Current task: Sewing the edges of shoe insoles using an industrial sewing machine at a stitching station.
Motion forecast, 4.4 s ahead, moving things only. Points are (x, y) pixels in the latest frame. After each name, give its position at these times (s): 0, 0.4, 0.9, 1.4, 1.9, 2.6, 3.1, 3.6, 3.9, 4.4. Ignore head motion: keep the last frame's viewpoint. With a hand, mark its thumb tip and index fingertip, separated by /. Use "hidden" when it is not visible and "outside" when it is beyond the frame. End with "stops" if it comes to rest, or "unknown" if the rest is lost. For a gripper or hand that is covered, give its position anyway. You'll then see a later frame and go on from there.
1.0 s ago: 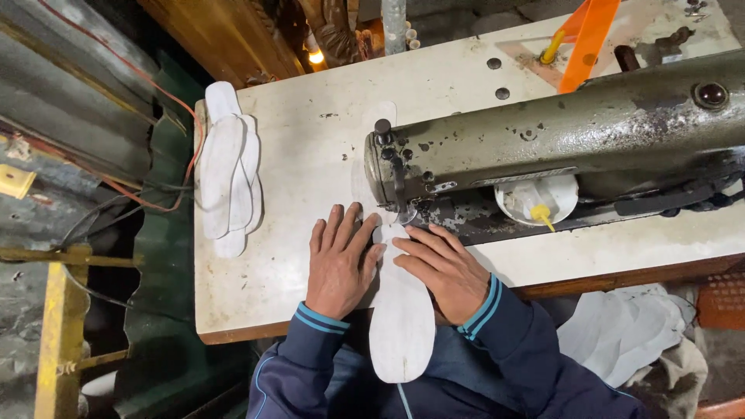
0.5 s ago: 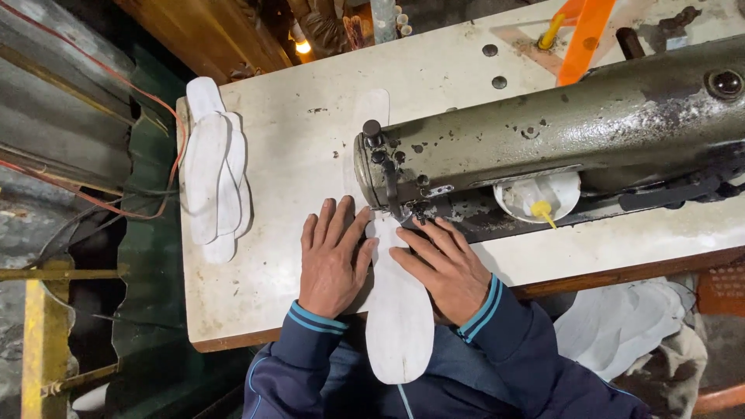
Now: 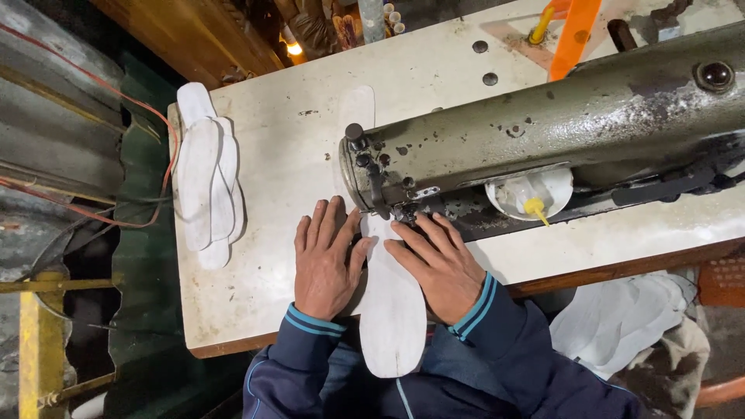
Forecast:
white fabric insole: (392, 293) (393, 288) (392, 279) (376, 265) (379, 259) (375, 247) (376, 241) (373, 235) (373, 231) (373, 224)
off-white fabric insole: (346, 142) (346, 142) (346, 142) (322, 200) (198, 188) stops
left hand: (370, 240)/(358, 212) (369, 239)/(354, 210) (329, 220)/(296, 213) (293, 224)/(286, 205) (277, 253)/(255, 222) (376, 326)/(361, 279) (375, 316)/(361, 275) (375, 307)/(360, 270) (374, 302)/(360, 268) (372, 293)/(359, 261)
right hand: (413, 264)/(386, 247) (419, 266)/(386, 246) (431, 269)/(393, 251) (410, 288)/(389, 255) (410, 288)/(390, 255) (405, 283)/(391, 252) (403, 278)/(395, 251) stops

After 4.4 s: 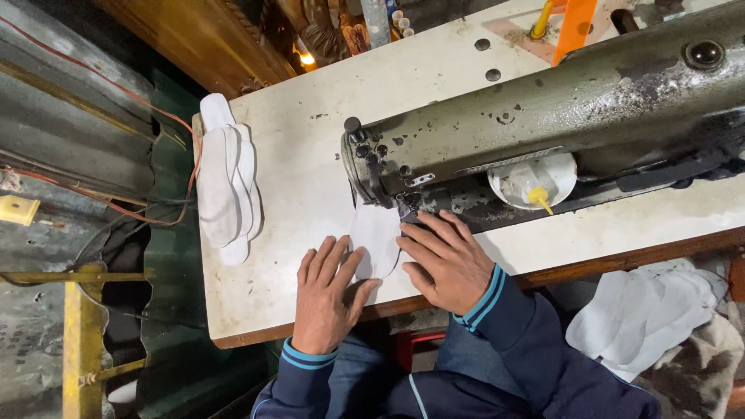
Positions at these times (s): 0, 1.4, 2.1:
left hand: (375, 283)/(363, 252) (371, 260)/(363, 236) (358, 236)/(355, 199)

